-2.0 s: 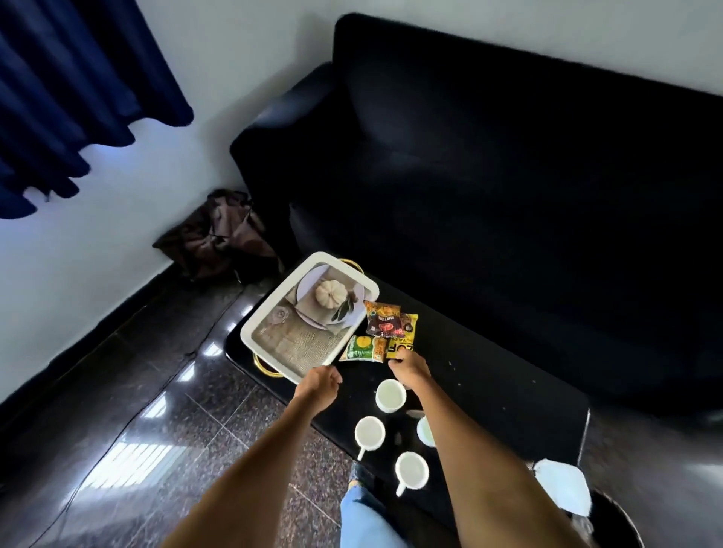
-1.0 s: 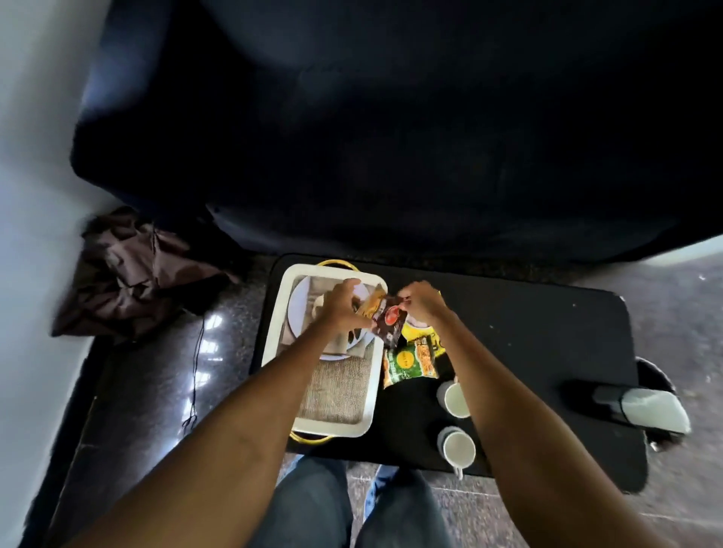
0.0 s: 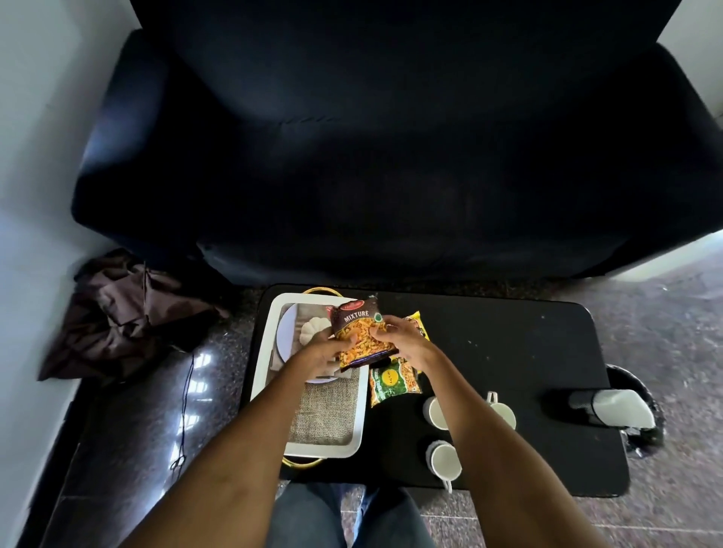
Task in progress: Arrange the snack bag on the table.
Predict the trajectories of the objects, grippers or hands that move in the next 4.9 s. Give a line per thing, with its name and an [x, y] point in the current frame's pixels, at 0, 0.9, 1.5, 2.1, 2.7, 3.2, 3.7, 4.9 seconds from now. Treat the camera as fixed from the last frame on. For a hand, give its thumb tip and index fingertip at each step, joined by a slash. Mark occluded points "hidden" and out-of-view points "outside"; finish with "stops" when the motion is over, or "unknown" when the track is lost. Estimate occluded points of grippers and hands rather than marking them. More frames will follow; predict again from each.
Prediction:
brown Mixture snack bag: [360, 333] [332, 375] [331, 360] [365, 341] [335, 323] [331, 317] [332, 324] [349, 320]
green snack bag: [394, 381] [384, 384] [394, 350] [360, 311] [358, 332] [353, 346] [356, 348] [368, 343]
left hand: [360, 344]/[350, 336] [341, 367]/[324, 363] [342, 348]/[320, 348] [354, 324]/[348, 327] [339, 335]/[345, 334] [346, 322]/[350, 337] [371, 340]/[344, 331] [377, 334]/[370, 332]
right hand: [369, 334]/[370, 325] [398, 389]/[390, 360] [389, 362]/[405, 338] [375, 301]/[357, 294] [363, 339]/[367, 316] [367, 340]/[363, 314] [365, 333]/[372, 337] [415, 331]/[447, 325]

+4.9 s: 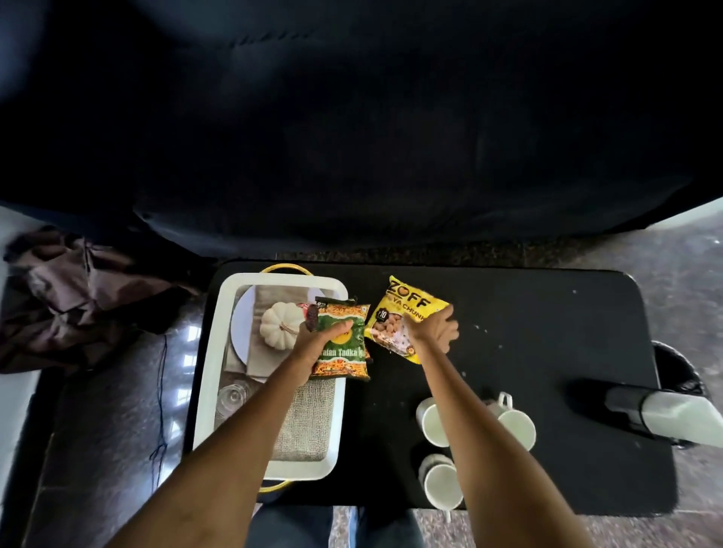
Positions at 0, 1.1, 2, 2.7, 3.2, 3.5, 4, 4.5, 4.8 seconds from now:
brown Mixture snack bag: [311, 313] [358, 337] [375, 338] [355, 334] [391, 340] [397, 334] stops
green snack bag: [341, 339] [387, 368] [407, 365] [394, 352] [514, 313] [552, 333] [568, 330] [573, 323] [574, 328]
yellow Zoff soya chunks bag: [406, 319] [462, 331] [480, 336] stops
left hand: [352, 329]/[346, 322] [400, 355]/[387, 341] [420, 355]/[394, 344] [371, 325]/[357, 336] [411, 334]/[378, 329] [412, 332]/[368, 317] [426, 343]/[400, 314] [425, 342]/[400, 313] [420, 341]/[397, 311]
right hand: [406, 317]/[449, 308] [422, 344]/[441, 306] [465, 325]/[478, 305] [388, 358]/[398, 340] [504, 323]/[526, 317] [552, 334]/[571, 327] [559, 344]/[579, 320] [546, 340]/[574, 318] [547, 342]/[574, 319]

